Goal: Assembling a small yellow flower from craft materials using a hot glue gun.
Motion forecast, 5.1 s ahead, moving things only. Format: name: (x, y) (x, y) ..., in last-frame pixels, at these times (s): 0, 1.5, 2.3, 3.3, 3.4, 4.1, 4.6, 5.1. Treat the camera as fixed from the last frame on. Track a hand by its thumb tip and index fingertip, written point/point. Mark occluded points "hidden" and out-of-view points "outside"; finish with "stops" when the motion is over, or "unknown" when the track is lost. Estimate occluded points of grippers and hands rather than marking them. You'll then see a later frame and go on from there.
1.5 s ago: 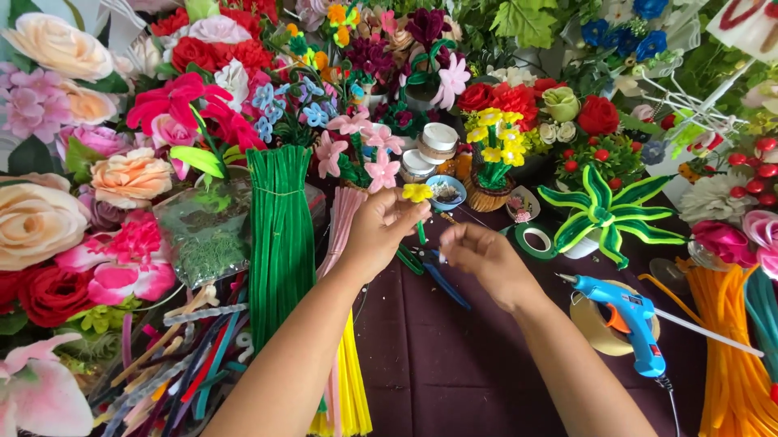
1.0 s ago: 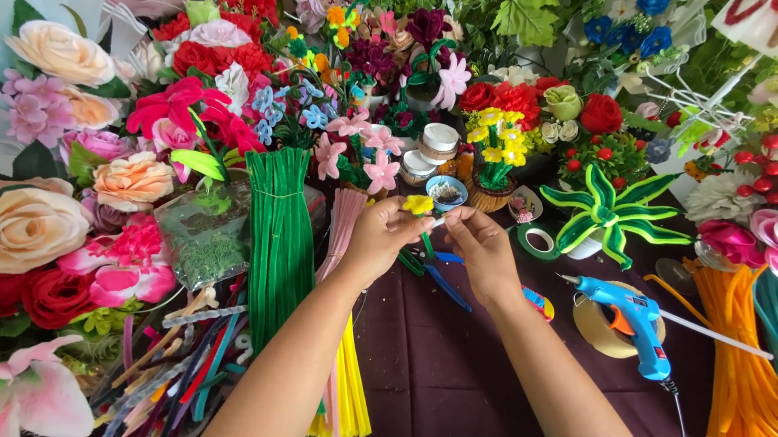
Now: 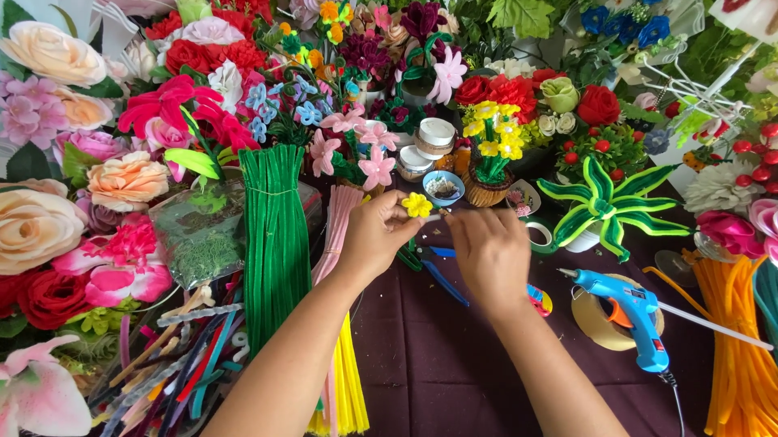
right hand: (448, 217)/(456, 222) (444, 218)/(445, 220) (473, 222)/(453, 223) (417, 233)/(436, 213) (425, 227)/(430, 229) (442, 222)/(440, 221) (439, 219)/(434, 222) (445, 219)/(447, 224)

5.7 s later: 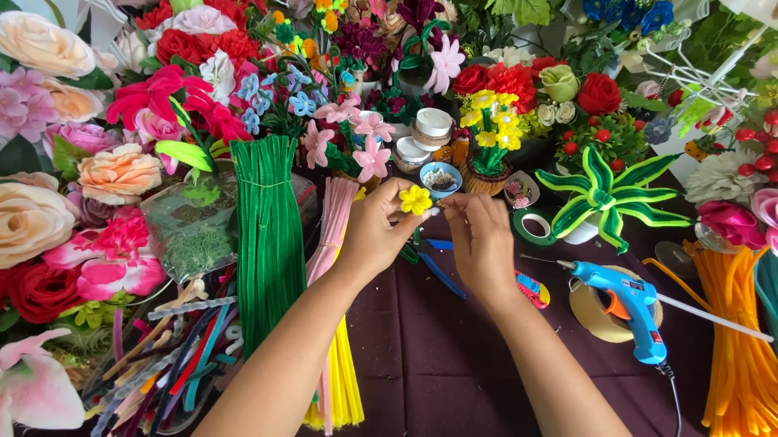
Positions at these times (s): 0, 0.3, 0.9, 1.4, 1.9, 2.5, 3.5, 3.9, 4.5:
small yellow pipe-cleaner flower: (416, 200) (424, 208) (418, 203) (414, 193) (413, 195) (423, 210) (430, 216) stops
tiny pearl bead: hidden hidden hidden hidden hidden (453, 209) (431, 217) stops
left hand: (427, 213)/(423, 195) (426, 221)/(425, 197) (426, 216)/(423, 196) (429, 210)/(419, 188) (432, 211)/(417, 188) (419, 213)/(421, 206) (415, 215)/(427, 211) stops
right hand: (449, 209)/(445, 207) (440, 216)/(445, 216) (441, 216)/(442, 218) (440, 216)/(446, 225) (452, 208)/(449, 205) (459, 210)/(458, 212) (444, 216)/(447, 220) (439, 219)/(442, 221) (459, 213)/(450, 217)

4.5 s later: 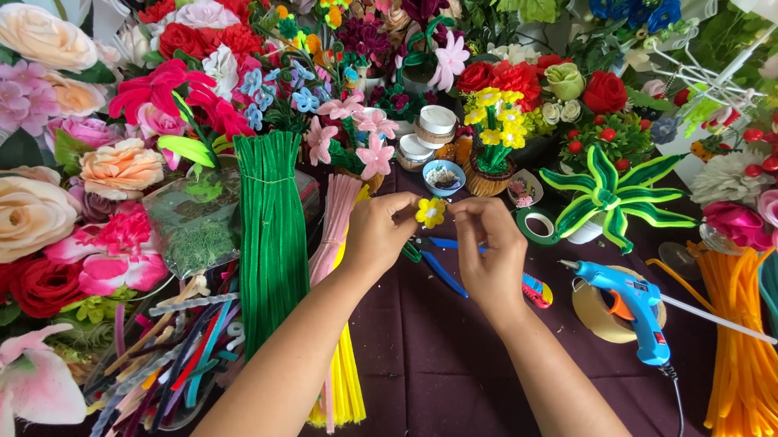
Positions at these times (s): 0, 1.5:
left hand: (421, 214)/(431, 209) (440, 220)/(440, 203)
right hand: (462, 211)/(452, 215) (447, 215)/(472, 191)

